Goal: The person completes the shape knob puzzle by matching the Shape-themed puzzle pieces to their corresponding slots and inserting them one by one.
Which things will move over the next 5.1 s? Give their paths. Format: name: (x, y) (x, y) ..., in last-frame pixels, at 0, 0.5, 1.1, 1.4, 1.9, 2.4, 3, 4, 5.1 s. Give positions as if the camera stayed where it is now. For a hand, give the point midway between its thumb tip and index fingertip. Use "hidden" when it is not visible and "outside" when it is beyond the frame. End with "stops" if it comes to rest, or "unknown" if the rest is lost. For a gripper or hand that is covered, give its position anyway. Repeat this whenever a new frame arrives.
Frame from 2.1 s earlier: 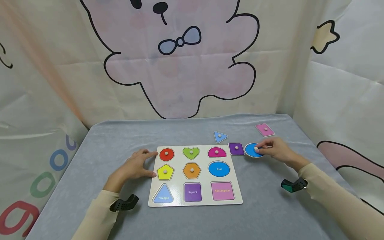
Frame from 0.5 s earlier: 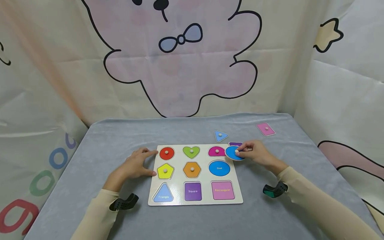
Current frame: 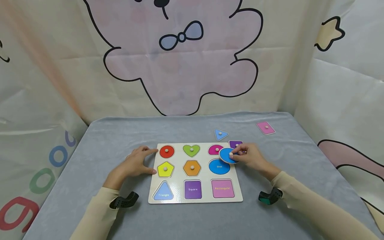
blue oval puzzle piece: (229, 155) (221, 162) (219, 164) stops
right hand: (234, 157) (226, 164) (223, 166) (223, 167) (222, 167) (223, 161) (222, 148) (224, 133) (223, 134)

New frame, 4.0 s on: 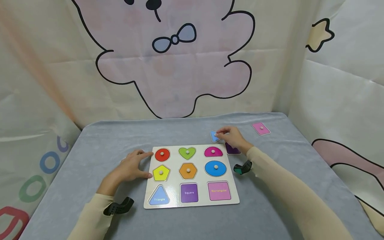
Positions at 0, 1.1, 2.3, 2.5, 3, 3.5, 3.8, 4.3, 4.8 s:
light blue triangle puzzle piece: (215, 136) (215, 136) (201, 144) (200, 145) (193, 152) (188, 160) (185, 161) (179, 166) (172, 174)
right hand: (219, 135) (218, 136) (205, 144) (204, 146) (197, 153) (191, 161) (188, 163) (181, 168) (174, 177)

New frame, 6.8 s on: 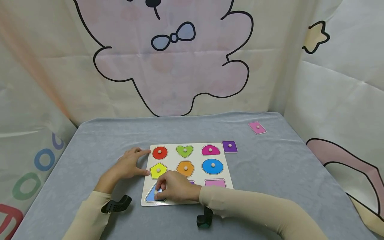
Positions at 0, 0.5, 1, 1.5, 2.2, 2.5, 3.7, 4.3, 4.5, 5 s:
purple square puzzle piece: (230, 147) (230, 147) (230, 147) (230, 147) (230, 147) (230, 147) (230, 144) (223, 141) (220, 143) (213, 150)
right hand: (157, 197) (159, 192) (171, 178) (192, 164) (218, 148) (228, 143) (233, 144) (227, 141) (224, 142) (216, 151)

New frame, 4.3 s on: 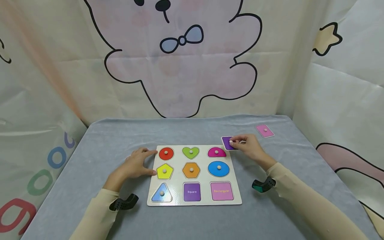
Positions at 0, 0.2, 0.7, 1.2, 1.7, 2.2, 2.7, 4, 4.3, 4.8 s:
purple square puzzle piece: (230, 143) (226, 145) (220, 152) (214, 159) (207, 168) (198, 180) (193, 190) stops
right hand: (233, 143) (231, 144) (222, 153) (216, 160) (209, 170) (199, 182) (194, 192) (195, 183) (201, 171) (216, 152)

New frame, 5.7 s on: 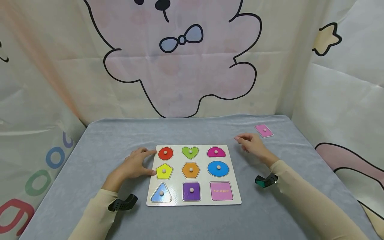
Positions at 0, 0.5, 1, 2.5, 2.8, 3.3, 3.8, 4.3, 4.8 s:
pink rectangle puzzle piece: (264, 131) (264, 131) (264, 131) (262, 130) (262, 130) (261, 130) (259, 128) (256, 127) (253, 126)
right hand: (238, 139) (250, 134) (262, 129) (268, 130) (268, 131) (267, 130) (265, 127) (261, 126) (257, 126)

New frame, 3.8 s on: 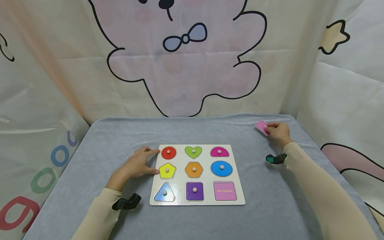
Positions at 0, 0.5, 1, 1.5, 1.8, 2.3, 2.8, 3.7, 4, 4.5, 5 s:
pink rectangle puzzle piece: (263, 128) (260, 127) (257, 126) (253, 129) (251, 132) (248, 138) (244, 144) (236, 158) (233, 163) (229, 175) (228, 183)
right hand: (269, 127) (265, 125) (261, 125) (258, 128) (254, 132) (251, 138) (247, 145) (239, 159) (236, 164) (231, 177) (229, 185)

